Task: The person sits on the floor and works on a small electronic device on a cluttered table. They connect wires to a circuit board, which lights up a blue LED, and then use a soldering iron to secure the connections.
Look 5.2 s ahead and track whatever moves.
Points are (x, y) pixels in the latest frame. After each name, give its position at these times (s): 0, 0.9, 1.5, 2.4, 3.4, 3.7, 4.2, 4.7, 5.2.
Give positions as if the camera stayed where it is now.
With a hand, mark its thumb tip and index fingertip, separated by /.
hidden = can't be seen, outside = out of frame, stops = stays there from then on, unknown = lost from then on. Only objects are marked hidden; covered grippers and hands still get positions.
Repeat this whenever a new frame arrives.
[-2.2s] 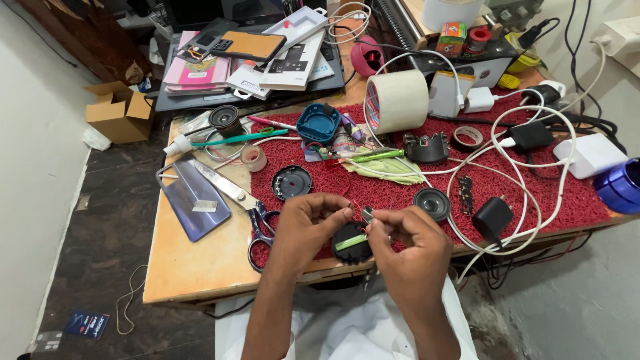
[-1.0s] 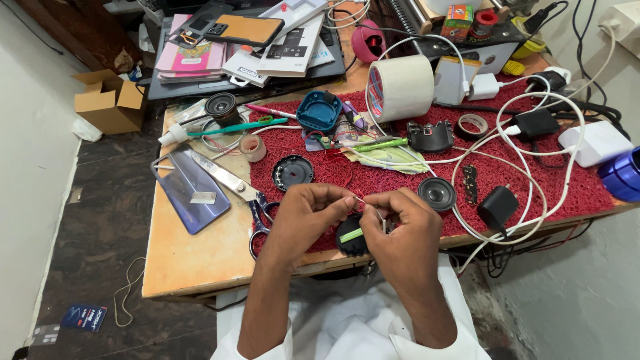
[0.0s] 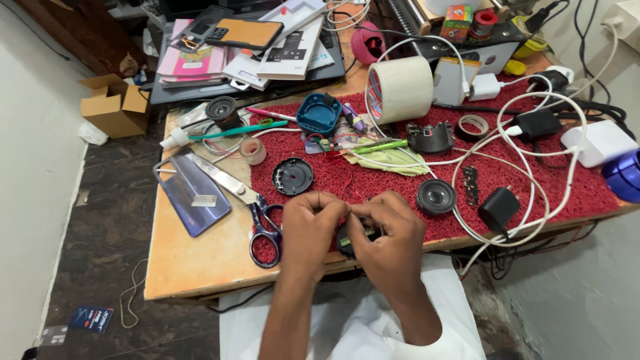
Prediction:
left hand: (343, 205)/(345, 212) (331, 224)/(339, 206) (335, 223)/(342, 207) (337, 215)/(334, 219) (331, 212)/(329, 223) (323, 222)/(327, 207) (335, 228)/(333, 216) (333, 227)/(331, 211) (332, 235)/(330, 221)

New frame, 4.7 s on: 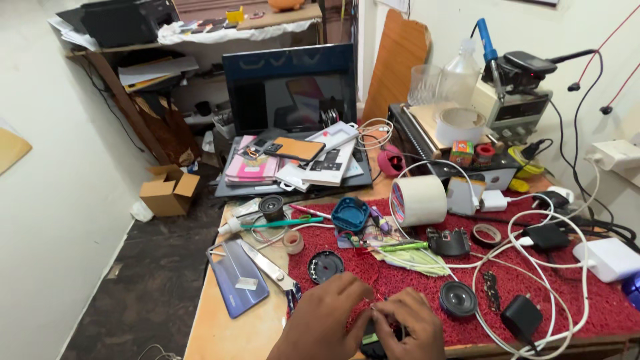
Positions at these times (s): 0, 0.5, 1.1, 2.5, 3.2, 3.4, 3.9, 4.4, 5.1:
small circuit board with blue LED: hidden hidden hidden hidden (393, 307) (391, 308) (391, 304) (386, 301) (381, 341)
round black speaker casing with green battery: (372, 341) (372, 341) (372, 341) (372, 341) (372, 341) (372, 341) (377, 334) (366, 312) (363, 343)
short white cable: hidden hidden (400, 332) (406, 333) (405, 342) (406, 345) (403, 340) (411, 347) (419, 341)
left hand: (365, 317)/(363, 301) (363, 326)/(363, 311) (356, 319)/(365, 299) (367, 322)/(374, 303) (370, 286)/(370, 296) (376, 285)/(381, 296) (373, 285)/(369, 268) (366, 284)/(358, 265) (374, 332)/(371, 319)
right hand: (376, 313)/(377, 305) (377, 315)/(377, 307) (377, 316)/(379, 309) (381, 310)/(383, 304) (407, 303)/(407, 295) (409, 305)/(421, 288) (404, 300)/(408, 288) (398, 288)/(396, 277) (391, 333)/(389, 319)

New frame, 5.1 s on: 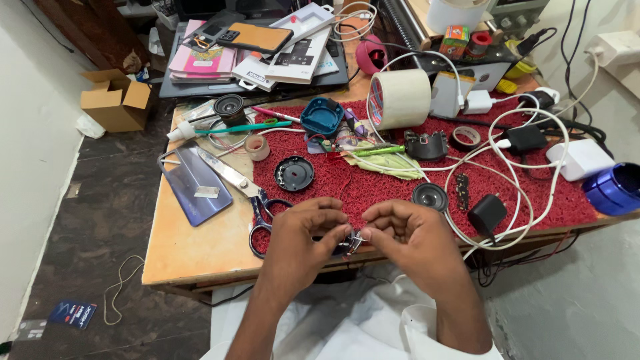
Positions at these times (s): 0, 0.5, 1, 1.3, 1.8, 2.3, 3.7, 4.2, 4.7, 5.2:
small circuit board with blue LED: (354, 240) (351, 255) (356, 260) (352, 262) (352, 262) (356, 261) (371, 226) (364, 229) (365, 228) (370, 223)
round black speaker casing with green battery: (335, 243) (322, 257) (321, 259) (318, 258) (318, 258) (329, 256) (330, 227) (328, 228) (332, 220) (341, 212)
short white cable: (392, 238) (391, 259) (382, 242) (379, 244) (377, 244) (373, 239) (377, 224) (373, 225) (377, 222) (372, 265)
left hand: (346, 232)/(344, 220) (347, 245)/(345, 236) (345, 247)/(344, 233) (346, 249)/(338, 210) (348, 249)/(344, 214) (346, 234)/(347, 210) (347, 216)/(346, 204) (348, 213)/(347, 204) (358, 212)/(355, 206) (366, 206)/(362, 201)
right hand: (364, 232)/(362, 220) (359, 255)/(355, 236) (366, 241)/(361, 229) (361, 243)/(361, 222) (358, 244)/(359, 224) (351, 245)/(351, 222) (357, 214)/(358, 208) (356, 217)/(357, 206) (363, 217)/(361, 205) (376, 214)/(373, 205)

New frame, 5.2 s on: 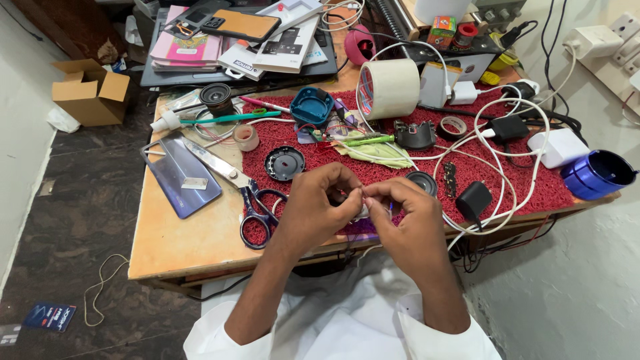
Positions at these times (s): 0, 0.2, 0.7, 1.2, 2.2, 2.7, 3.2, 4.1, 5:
small circuit board with blue LED: (364, 211) (363, 211) (365, 214) (365, 221) (367, 218) (359, 214) (344, 220) stops
round black speaker casing with green battery: (336, 199) (337, 202) (345, 208) (348, 216) (338, 218) (336, 215) (333, 211) (325, 207) (323, 205)
short white cable: (366, 252) (369, 252) (373, 252) (377, 254) (369, 205) (361, 211) (366, 215) stops
left hand: (360, 193)/(356, 189) (360, 194)/(357, 173) (362, 197)/(356, 168) (363, 203)/(359, 182) (346, 190)/(348, 181) (336, 187)/(344, 177) (330, 194)/(334, 178) (340, 196)/(338, 188) (339, 194)/(338, 189)
right hand: (369, 202)/(366, 193) (372, 200)/(370, 195) (373, 202)/(371, 194) (373, 209)/(369, 199) (346, 204)/(353, 196) stops

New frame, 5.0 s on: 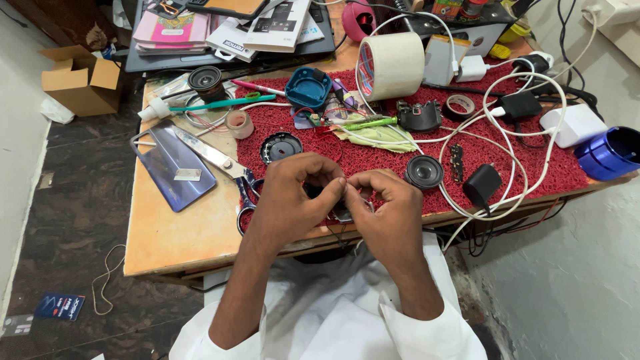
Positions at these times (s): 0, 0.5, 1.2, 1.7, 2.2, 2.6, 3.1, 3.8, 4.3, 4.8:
small circuit board with blue LED: (344, 212) (346, 212) (362, 212) (358, 210) (356, 210) (360, 214) stops
round black speaker casing with green battery: (322, 194) (323, 193) (326, 196) (329, 198) (330, 203) (327, 198) (332, 202) (335, 204) stops
left hand: (339, 182)/(338, 176) (342, 181)/(340, 178) (344, 170)/(331, 185) (333, 185)/(342, 171) (334, 182)/(328, 185) (320, 189)/(325, 176) (330, 195)/(336, 180) (335, 179)/(327, 185) (325, 201)/(338, 183) (327, 200)/(332, 184)

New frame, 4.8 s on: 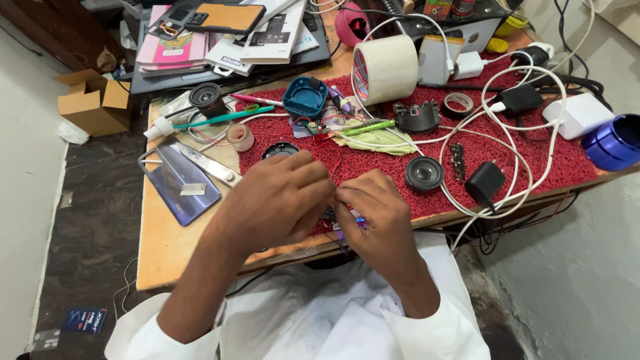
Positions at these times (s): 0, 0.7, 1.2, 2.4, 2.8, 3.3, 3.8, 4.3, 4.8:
small circuit board with blue LED: (353, 221) (350, 219) (353, 221) (353, 227) (349, 226) (349, 226) (348, 227) (342, 237) (346, 228)
left hand: (320, 208)/(323, 192) (314, 208)/(326, 190) (327, 208)/(322, 199) (313, 217)/(328, 197) (324, 206)/(318, 205) (319, 207)/(319, 192) (320, 215)/(316, 206) (319, 201)/(317, 213) (321, 217)/(324, 204)
right hand: (338, 203)/(337, 193) (336, 201)/(337, 193) (338, 205)/(338, 194) (339, 207)/(338, 197) (335, 210)/(334, 201) (332, 206)/(334, 200) (332, 208)/(331, 200) (329, 215)/(329, 207) (333, 210)/(334, 202)

